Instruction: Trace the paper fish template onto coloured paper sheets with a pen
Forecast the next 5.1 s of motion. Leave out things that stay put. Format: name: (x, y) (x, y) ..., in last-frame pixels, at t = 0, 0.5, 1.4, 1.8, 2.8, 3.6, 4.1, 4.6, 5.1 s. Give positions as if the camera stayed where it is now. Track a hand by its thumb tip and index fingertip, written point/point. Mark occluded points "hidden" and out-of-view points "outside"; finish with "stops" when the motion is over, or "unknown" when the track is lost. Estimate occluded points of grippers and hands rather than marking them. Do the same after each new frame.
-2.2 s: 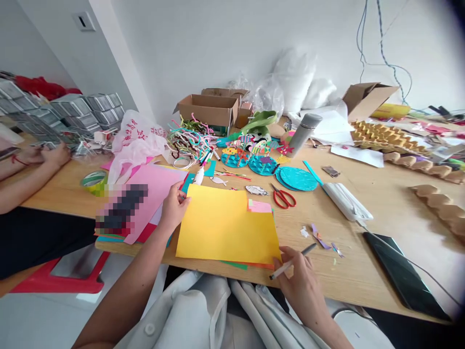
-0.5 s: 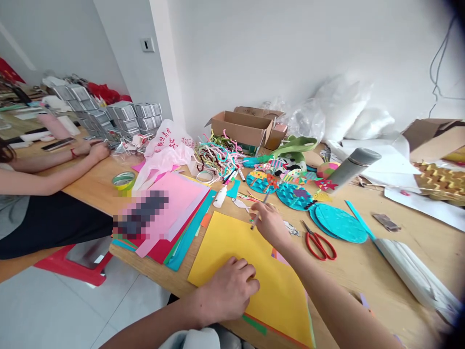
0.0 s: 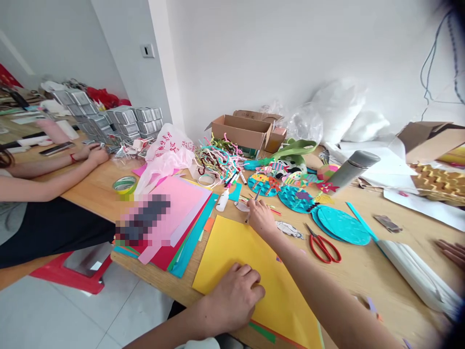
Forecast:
grey pen: (254, 205) (317, 262) (337, 308) (333, 309) stops
white paper fish template: (243, 207) (287, 258) (295, 276) stops
left hand: (254, 299)/(256, 296) (254, 294)/(260, 297) (277, 291)/(285, 280) (280, 291)/(285, 278) (280, 294)/(285, 278) (281, 294)/(285, 278) (281, 296)/(288, 281) (285, 301)/(289, 281) (293, 310)/(290, 282)
right hand: (254, 211)/(248, 208) (299, 262)/(300, 260) (327, 309)/(316, 297) (324, 307)/(312, 294) (323, 308)/(312, 298) stops

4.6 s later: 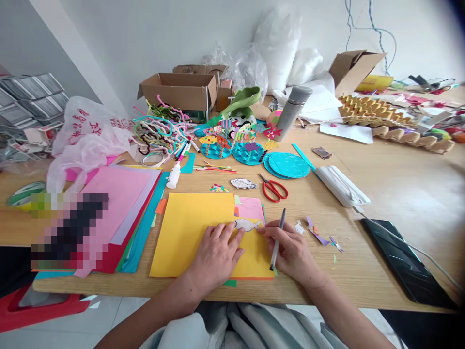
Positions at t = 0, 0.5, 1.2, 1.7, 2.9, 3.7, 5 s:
grey pen: (278, 239) (277, 239) (278, 239) (289, 211) (241, 211) (244, 207) (254, 201)
left hand: (242, 249)/(244, 231) (248, 254)/(245, 231) (258, 252)/(248, 229) stops
right hand: (271, 241)/(264, 239) (270, 240)/(263, 238) (270, 240)/(261, 236) (277, 206)/(268, 195) (237, 203)/(235, 216) (239, 202)/(238, 214) (245, 200)/(246, 213)

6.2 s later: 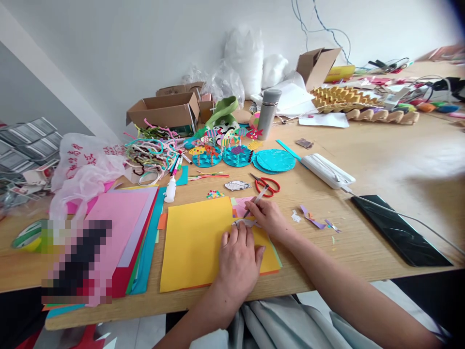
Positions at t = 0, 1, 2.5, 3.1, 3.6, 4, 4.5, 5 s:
grey pen: (255, 203) (258, 202) (264, 203) (266, 203) (270, 199) stops
right hand: (246, 202)/(250, 213) (249, 202)/(252, 214) (255, 209)/(258, 215) (257, 206)/(259, 211) (260, 203)/(261, 209) stops

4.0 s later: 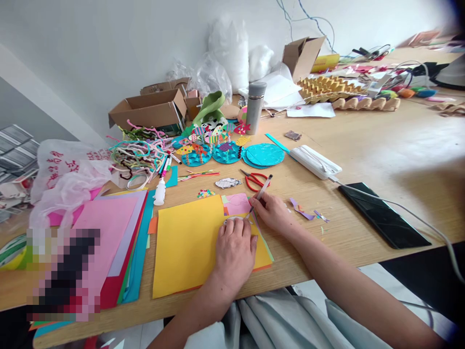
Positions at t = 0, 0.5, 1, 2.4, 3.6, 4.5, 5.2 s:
grey pen: (260, 195) (261, 194) (261, 196) (256, 201) (266, 207) stops
right hand: (251, 199)/(253, 205) (251, 200)/(253, 206) (251, 201)/(253, 206) (248, 207)/(250, 213) (254, 211)/(255, 217) (256, 214)/(257, 220) (257, 213)/(259, 221)

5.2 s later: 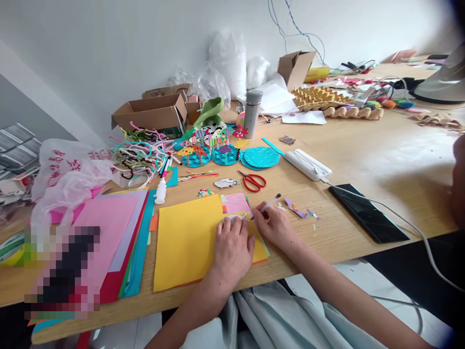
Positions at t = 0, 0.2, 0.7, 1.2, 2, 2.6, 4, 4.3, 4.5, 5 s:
grey pen: (265, 207) (268, 202) (227, 195) (227, 199) (228, 200) (227, 201) stops
right hand: (254, 210)/(256, 218) (254, 205)/(254, 209) (218, 203)/(224, 208) (218, 206)/(226, 213) (219, 207)/(225, 213) (219, 208)/(224, 214) stops

